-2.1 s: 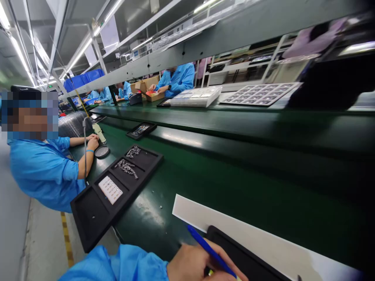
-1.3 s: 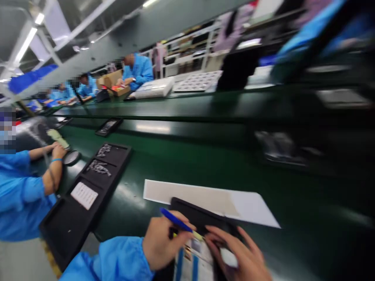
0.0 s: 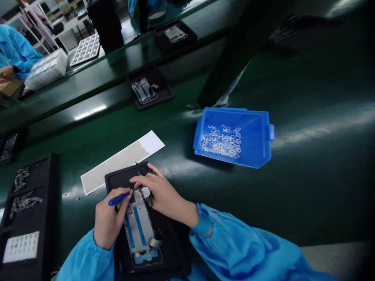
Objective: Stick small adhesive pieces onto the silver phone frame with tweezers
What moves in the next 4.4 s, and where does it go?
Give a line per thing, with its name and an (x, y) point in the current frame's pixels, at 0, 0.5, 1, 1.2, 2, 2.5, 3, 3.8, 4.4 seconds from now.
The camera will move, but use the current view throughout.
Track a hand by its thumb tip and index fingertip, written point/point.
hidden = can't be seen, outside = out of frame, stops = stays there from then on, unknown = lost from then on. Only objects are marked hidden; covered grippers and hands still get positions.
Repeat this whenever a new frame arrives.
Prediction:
blue pen-like stick with a cream tip: (120, 197) (136, 204) (77, 208) (132, 211) (130, 224) (132, 227) (132, 227) (132, 227) (136, 223)
black tweezers with white tape: (145, 190) (145, 190) (145, 190) (145, 189) (158, 187) (153, 187) (152, 187) (151, 190) (153, 194)
left hand: (127, 195)/(130, 191) (131, 198)/(136, 194) (99, 195)/(101, 199) (118, 206)/(127, 196) (121, 209)/(128, 208) (122, 210)/(128, 210) (122, 211)/(129, 211) (122, 210)/(129, 210) (121, 210)/(131, 200)
right hand: (144, 191)/(130, 183) (147, 192)/(130, 183) (142, 189)/(130, 185) (143, 189)/(130, 185) (144, 186)/(140, 182) (139, 189)/(143, 191) (138, 189)/(143, 192) (138, 190)/(142, 195) (139, 192)/(142, 197)

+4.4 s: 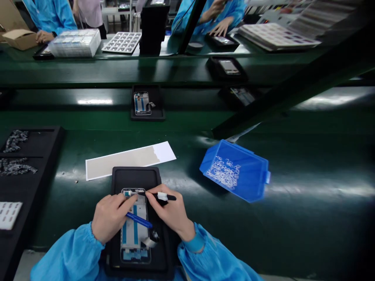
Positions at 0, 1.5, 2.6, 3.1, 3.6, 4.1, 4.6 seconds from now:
blue pen-like stick with a cream tip: (136, 219) (81, 235) (125, 123) (101, 277) (82, 213) (73, 184) (73, 186)
black tweezers with white tape: (162, 196) (196, 190) (161, 174) (190, 175) (167, 167) (141, 193) (144, 189)
black tray with a silver phone frame: (140, 221) (142, 218) (63, 100) stops
black tray with a silver phone frame: (147, 103) (147, 103) (135, 101) (158, 216) (143, 221) (137, 223) (137, 223)
long white sheet of adhesive pieces: (131, 160) (131, 160) (132, 170) (107, 190) (133, 161) stops
left hand: (123, 203)/(135, 196) (93, 217)/(91, 194) (121, 124)/(120, 118) (109, 231)/(115, 228) unknown
right hand: (149, 191)/(149, 196) (189, 179)/(177, 169) (163, 176)/(152, 163) (181, 168)/(177, 157) (171, 173)/(161, 158) (136, 191)/(128, 183) (136, 191)/(130, 179)

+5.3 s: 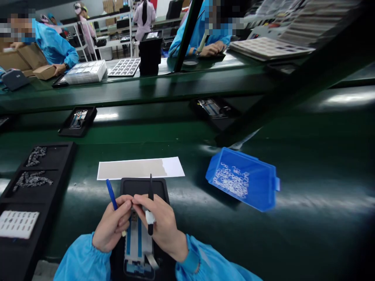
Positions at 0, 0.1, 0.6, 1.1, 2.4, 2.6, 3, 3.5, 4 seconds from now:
blue pen-like stick with a cream tip: (114, 202) (115, 203) (98, 201) (103, 200) (103, 205) (105, 212) (107, 221) (108, 225) (103, 214)
black tweezers with white tape: (150, 211) (151, 211) (153, 199) (148, 197) (157, 198) stops
left hand: (131, 200)/(132, 206) (133, 199)/(133, 204) (96, 188)/(110, 201) (101, 189)/(115, 204) (120, 198)/(113, 201) (122, 204)/(116, 207) (125, 207)/(120, 211) (125, 209)/(123, 214) (120, 204)/(116, 208)
right hand: (138, 205)/(132, 196) (139, 205)/(134, 196) (138, 203)/(138, 187) (134, 206)/(133, 187) (140, 200)/(145, 184) (141, 199)/(145, 185) (142, 199)/(145, 184) (142, 201)/(144, 188) (143, 198)/(146, 185)

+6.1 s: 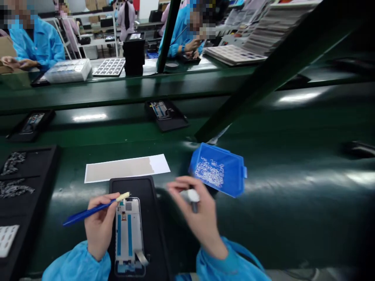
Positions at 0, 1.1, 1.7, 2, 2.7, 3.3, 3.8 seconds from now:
blue pen-like stick with a cream tip: (97, 209) (100, 225) (110, 198) (117, 196) (126, 201) (130, 206) (119, 198)
black tweezers with white tape: (193, 194) (148, 211) (147, 196) stops
small black plastic strip: (122, 200) (129, 200) (134, 197) hidden hidden hidden hidden
left hand: (114, 200)/(108, 203) (118, 208)/(112, 211) (120, 199)/(119, 196) (125, 198)/(125, 195) (131, 200)/(131, 197) (131, 202)/(133, 200) (129, 198)/(129, 197)
right hand: (173, 185)/(178, 179) (134, 206)/(134, 198) (142, 196)/(135, 191) (144, 198)/(136, 190) stops

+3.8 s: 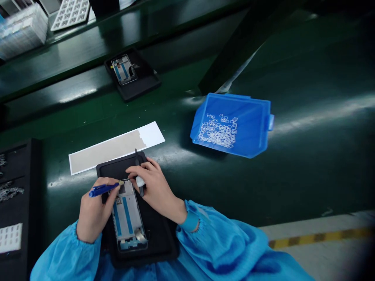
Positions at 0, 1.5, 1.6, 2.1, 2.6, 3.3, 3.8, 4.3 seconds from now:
blue pen-like stick with a cream tip: (105, 188) (127, 200) (128, 198) (119, 213) (119, 213) (119, 212) (108, 221) (83, 237)
black tweezers with white tape: (139, 178) (158, 172) (158, 171) (147, 181) (143, 179) (143, 181) (151, 181) (177, 176)
black tray with a silver phone frame: (137, 210) (137, 210) (137, 210) (137, 210) (137, 210) (137, 210) (137, 210) (123, 200)
left hand: (117, 185)/(117, 184) (108, 194)/(121, 183) (110, 194)/(121, 183) (104, 202)/(115, 192) (104, 201)/(116, 194) (105, 201)/(116, 194) (104, 208)/(102, 193) (91, 218)/(78, 193)
right hand: (138, 179)/(126, 174) (142, 167)/(140, 162) (139, 168)/(138, 165) (130, 180)/(131, 179) (128, 180)/(133, 183) (128, 181)/(132, 186) (134, 179)/(137, 184) (161, 166)/(154, 160)

